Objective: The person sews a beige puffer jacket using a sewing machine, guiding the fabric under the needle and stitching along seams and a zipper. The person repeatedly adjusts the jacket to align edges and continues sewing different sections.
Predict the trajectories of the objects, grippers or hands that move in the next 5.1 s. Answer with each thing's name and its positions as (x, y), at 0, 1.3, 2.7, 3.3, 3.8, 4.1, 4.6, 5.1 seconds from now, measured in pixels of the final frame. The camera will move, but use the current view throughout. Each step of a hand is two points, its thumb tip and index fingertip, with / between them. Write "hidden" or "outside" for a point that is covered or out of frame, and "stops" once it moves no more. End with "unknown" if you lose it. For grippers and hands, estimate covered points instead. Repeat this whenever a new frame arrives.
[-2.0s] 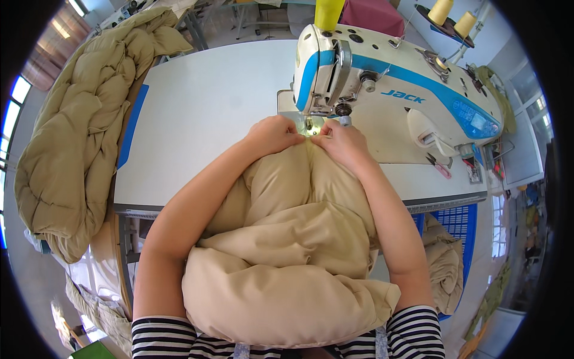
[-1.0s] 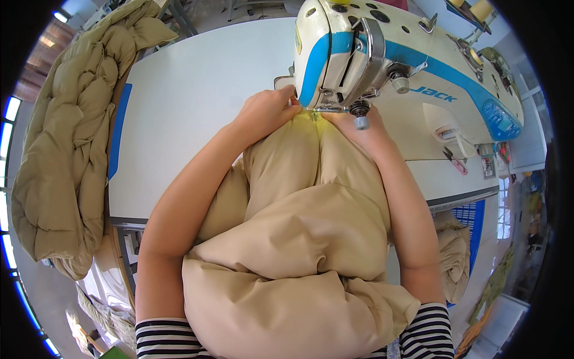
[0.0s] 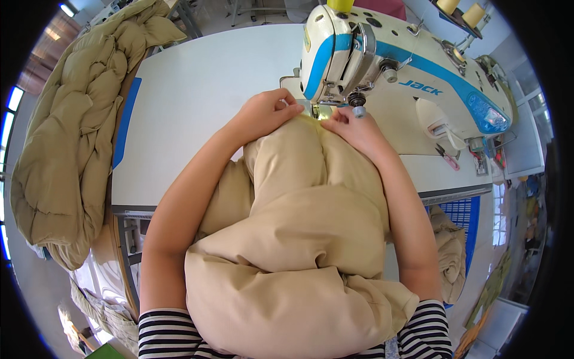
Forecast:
beige puffer jacket: (296, 244) (297, 274) (309, 244) (309, 224) stops
left hand: (301, 108)/(290, 112) (229, 230)/(227, 200) (308, 161)/(303, 153) (302, 133)/(294, 131) (302, 115)/(295, 114) (302, 113)/(295, 112) (302, 112)/(292, 108) (303, 114)/(289, 114)
right hand: (324, 127)/(333, 127) (380, 240)/(389, 216) (330, 167)/(341, 180) (326, 132)/(336, 131) (325, 115)/(346, 118) (337, 113)/(345, 114) (335, 111)/(346, 112) (328, 116)/(347, 114)

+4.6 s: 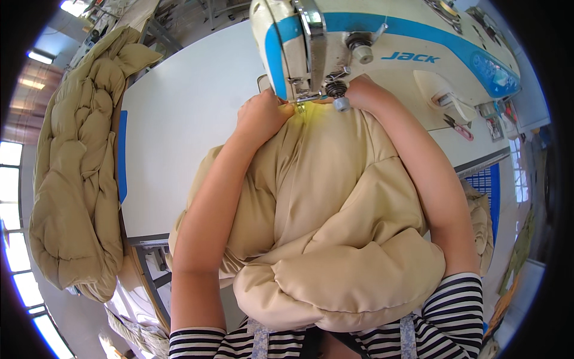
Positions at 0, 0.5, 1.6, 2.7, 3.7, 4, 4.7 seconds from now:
beige puffer jacket: (318, 220) (320, 220) (334, 278) (298, 327) (286, 265) (288, 254) (308, 219)
left hand: (290, 108)/(280, 106) (291, 111)/(278, 113) (308, 240)/(308, 223) (296, 323)/(304, 307) (263, 205)/(254, 190) (262, 190)/(255, 181) (296, 133)/(290, 132)
right hand: (325, 99)/(339, 96) (318, 107)/(340, 99) (366, 243)/(384, 234) (353, 358)/(364, 354) (327, 200)/(333, 183) (332, 182)/(340, 166) (328, 134)/(342, 131)

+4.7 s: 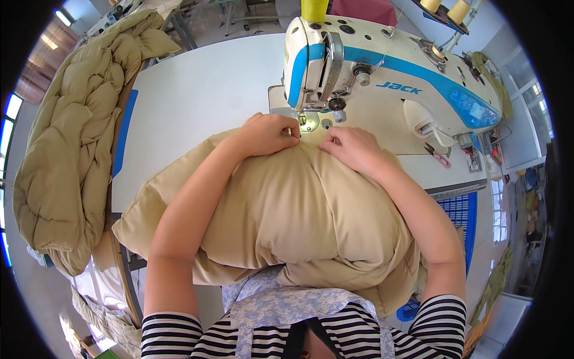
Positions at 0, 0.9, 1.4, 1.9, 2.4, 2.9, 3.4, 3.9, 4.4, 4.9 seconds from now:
beige puffer jacket: (291, 220) (289, 201) (291, 203) (286, 200) (276, 234) outside (252, 304) (318, 206) (346, 237) (324, 249)
left hand: (293, 141)/(288, 140) (291, 115)/(289, 108) (289, 113)/(289, 106) (292, 114)/(289, 105) (289, 165)/(271, 157) outside/(283, 316) (79, 292)/(69, 266) (175, 94)/(166, 108) (196, 130)/(196, 139) (287, 209)/(283, 201)
right hand: (321, 146)/(333, 146) (324, 132)/(333, 132) (321, 128)/(333, 132) (320, 129)/(336, 133) (304, 183)/(325, 159) outside (220, 320)/(234, 301) (207, 296)/(209, 288) (321, 290)/(323, 259) (344, 288)/(350, 279)

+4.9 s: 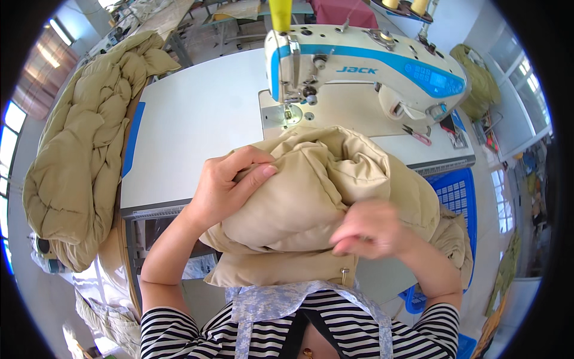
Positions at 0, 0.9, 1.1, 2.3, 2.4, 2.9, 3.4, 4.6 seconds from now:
beige puffer jacket: (309, 206) (302, 218) (297, 218) (298, 196) (298, 194) (297, 190) (297, 190) (286, 191)
left hand: (273, 172)/(270, 166) (290, 185)/(281, 163) (282, 191)/(277, 174) (282, 128)/(275, 132) (281, 127)/(274, 128) (279, 122)/(277, 116) (279, 122)/(277, 117) (266, 109)/(270, 137)
right hand: (335, 247)/(339, 238) (317, 182)/(325, 167) (324, 182)/(339, 167) (300, 129)/(306, 132) (300, 126)/(308, 129) (303, 123)/(307, 123) (304, 122)/(308, 123) (306, 132)/(308, 136)

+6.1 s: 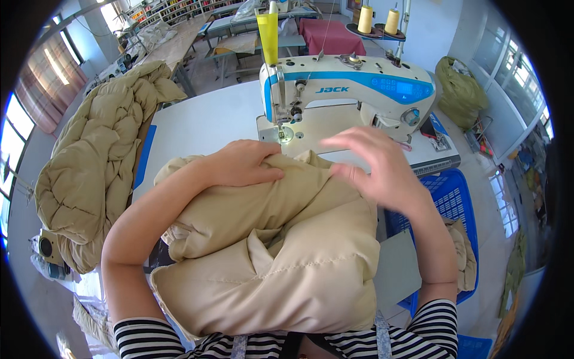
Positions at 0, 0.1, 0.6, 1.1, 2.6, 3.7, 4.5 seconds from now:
beige puffer jacket: (274, 242) (274, 237) (277, 217) (282, 215) (280, 229) (283, 215) (288, 212)
left hand: (275, 176)/(266, 162) (270, 163)/(264, 148) (257, 189)/(249, 181) (259, 181)/(240, 177) (286, 169)/(284, 171) (269, 163)/(278, 156) (275, 153)/(280, 149)
right hand: (335, 188)/(329, 173) (294, 301)/(284, 292) (318, 166)/(315, 162) (346, 173)/(351, 173) (295, 173)/(297, 189) (293, 143)/(298, 140) (300, 135)/(302, 129)

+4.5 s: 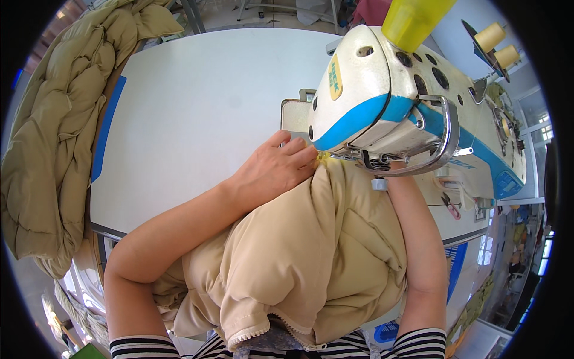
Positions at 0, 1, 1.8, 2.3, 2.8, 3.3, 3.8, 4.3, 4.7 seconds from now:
beige puffer jacket: (296, 256) (294, 256) (286, 286) (294, 326) (291, 334) (287, 341) (291, 339) (292, 302) (298, 254)
left hand: (301, 173)/(309, 166) (302, 172)/(308, 168) (265, 198)/(263, 205) (321, 279)/(314, 264) (297, 303)/(291, 283) (269, 302)/(262, 292) (310, 306)/(303, 297) (305, 236)/(299, 224) (310, 161)/(296, 157)
right hand: (338, 134)/(342, 123) (340, 129)/(346, 117) (375, 189)/(384, 183) (356, 327)/(369, 314) (352, 306)/(367, 291) (343, 312)/(362, 299) (338, 303)/(354, 292) (346, 240)/(357, 233) (328, 167)/(342, 166)

